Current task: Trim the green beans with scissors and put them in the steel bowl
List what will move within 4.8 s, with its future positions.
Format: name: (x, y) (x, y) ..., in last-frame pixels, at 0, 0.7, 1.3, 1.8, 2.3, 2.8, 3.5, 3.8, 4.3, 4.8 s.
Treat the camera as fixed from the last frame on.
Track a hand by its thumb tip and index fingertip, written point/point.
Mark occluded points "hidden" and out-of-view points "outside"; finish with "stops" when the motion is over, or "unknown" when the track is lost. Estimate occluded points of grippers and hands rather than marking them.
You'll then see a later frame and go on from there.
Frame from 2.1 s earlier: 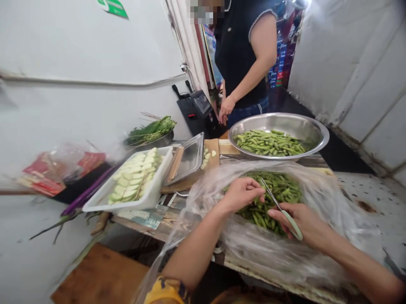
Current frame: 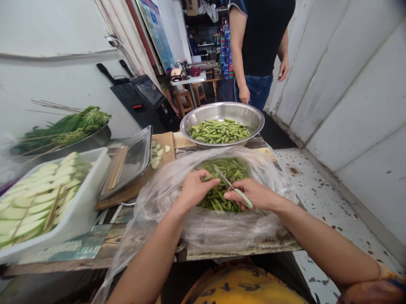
scissors with pale green handles: (233, 187) (234, 188) (234, 186) (238, 180) (237, 184) (235, 184) (234, 186) (234, 187) (235, 182) (233, 186)
handful of green bean pods: (209, 178) (201, 167) (204, 168) (206, 169) (208, 170) (208, 172) (201, 169) (207, 172) (191, 172) (197, 173)
left hand: (221, 179)/(211, 185) (209, 166)/(204, 171) (211, 169)/(208, 171) (215, 175)/(220, 170) (221, 172)/(219, 171) (220, 174)/(217, 172) (217, 168)/(211, 166) (222, 172)/(214, 173) (200, 166)/(199, 163) (204, 174)/(203, 173)
right hand: (224, 196)/(235, 202) (224, 193)/(230, 204) (224, 190)/(232, 200) (227, 186)/(242, 194) (227, 192)/(238, 196) (226, 191)/(241, 197) (224, 194)/(234, 199) (223, 194)/(234, 198) (224, 190)/(239, 195) (225, 196)/(236, 199)

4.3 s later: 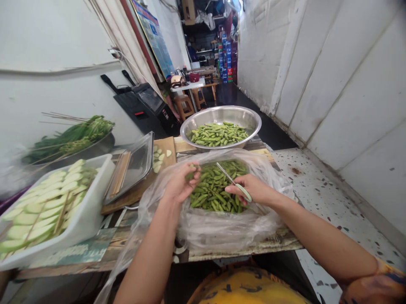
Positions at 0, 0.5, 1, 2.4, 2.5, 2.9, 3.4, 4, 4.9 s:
handful of green bean pods: (191, 175) (197, 175) (202, 175) (209, 178) (209, 179) (194, 174) (199, 182) (203, 178) (198, 175)
left hand: (199, 168)/(198, 165) (204, 176)/(203, 175) (213, 175)/(210, 175) (215, 171)/(207, 177) (216, 172)/(209, 177) (198, 169)/(194, 171) (209, 189)/(207, 186) (217, 178)/(209, 183) (212, 170)/(208, 172)
right hand: (223, 191)/(238, 196) (224, 196)/(236, 199) stops

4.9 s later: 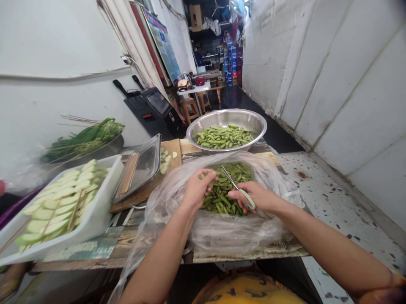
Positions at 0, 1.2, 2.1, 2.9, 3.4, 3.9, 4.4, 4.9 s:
handful of green bean pods: (204, 177) (212, 179) hidden hidden hidden hidden hidden hidden
left hand: (218, 172)/(213, 174) (222, 176)/(219, 176) (213, 116)/(208, 104) (222, 178)/(226, 176) (228, 176)/(223, 179) (228, 180)/(224, 182) (226, 171)/(219, 172) (227, 170)/(221, 173)
right hand: (228, 194)/(238, 202) (230, 196)/(243, 200) (230, 196)/(240, 197) (232, 188)/(244, 194) (229, 195)/(242, 202) (229, 196)/(244, 202) (230, 189)/(242, 198) (229, 189)/(242, 198)

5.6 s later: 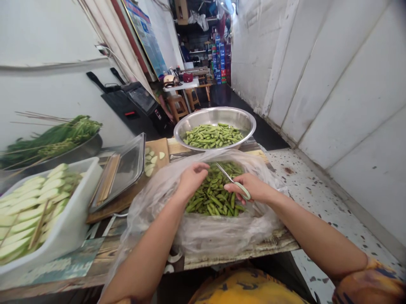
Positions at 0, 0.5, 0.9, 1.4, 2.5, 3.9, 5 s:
scissors with pale green handles: (233, 182) (234, 182) (234, 186) (232, 187) (233, 182) (232, 185) (229, 189)
handful of green bean pods: (203, 170) (206, 172) (208, 174) (210, 177) hidden (201, 180) (202, 173)
left hand: (207, 171)/(209, 168) (213, 169)/(215, 168) (213, 174)/(214, 174) (215, 179)/(215, 177) unknown
right hand: (223, 188)/(237, 194) (223, 188)/(237, 194) (223, 192)/(238, 199) (222, 192)/(239, 200) (221, 187)/(232, 196) (222, 191)/(235, 198) (219, 197)/(235, 202)

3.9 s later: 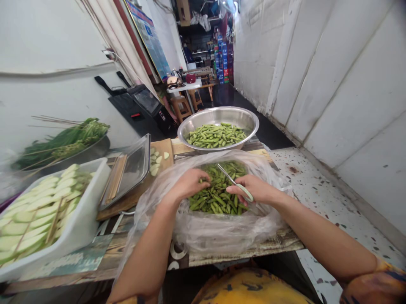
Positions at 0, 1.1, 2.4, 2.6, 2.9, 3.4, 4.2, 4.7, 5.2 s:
scissors with pale green handles: (235, 184) (232, 189) (233, 190) (244, 171) (243, 171) (235, 185) (233, 189) (234, 188) (234, 185)
handful of green bean pods: (204, 180) (206, 173) (200, 157) (192, 116) hidden hidden hidden hidden hidden
left hand: (211, 185)/(212, 183) (220, 176)/(216, 180) (212, 156)/(210, 155) (205, 122)/(202, 116) (217, 158)/(219, 157) (210, 180)/(210, 182) (221, 181)/(220, 180) (217, 177)/(215, 176) (219, 178)/(215, 176)
right hand: (225, 190)/(238, 197) (222, 197)/(238, 201) (224, 197)/(239, 202) (230, 177)/(244, 186) (231, 175)/(242, 184) (225, 191)/(239, 197) (223, 198)/(235, 203) (223, 196)/(237, 202) (223, 191)/(235, 197)

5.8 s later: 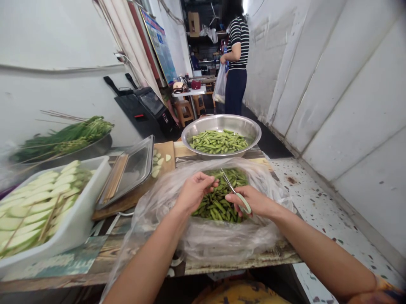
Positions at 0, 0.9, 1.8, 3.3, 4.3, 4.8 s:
handful of green bean pods: (213, 180) (212, 186) (203, 186) (205, 183) (220, 202) (204, 182)
left hand: (216, 177)/(211, 181) (217, 182)/(213, 180) (214, 190)/(214, 193) (220, 182)/(220, 190) (225, 206)/(230, 204) (219, 182)/(220, 180)
right hand: (224, 197)/(234, 204) (224, 198)/(239, 206) (226, 198)/(238, 204) (223, 203)/(232, 207) (232, 188)/(231, 201) (230, 190)/(232, 201)

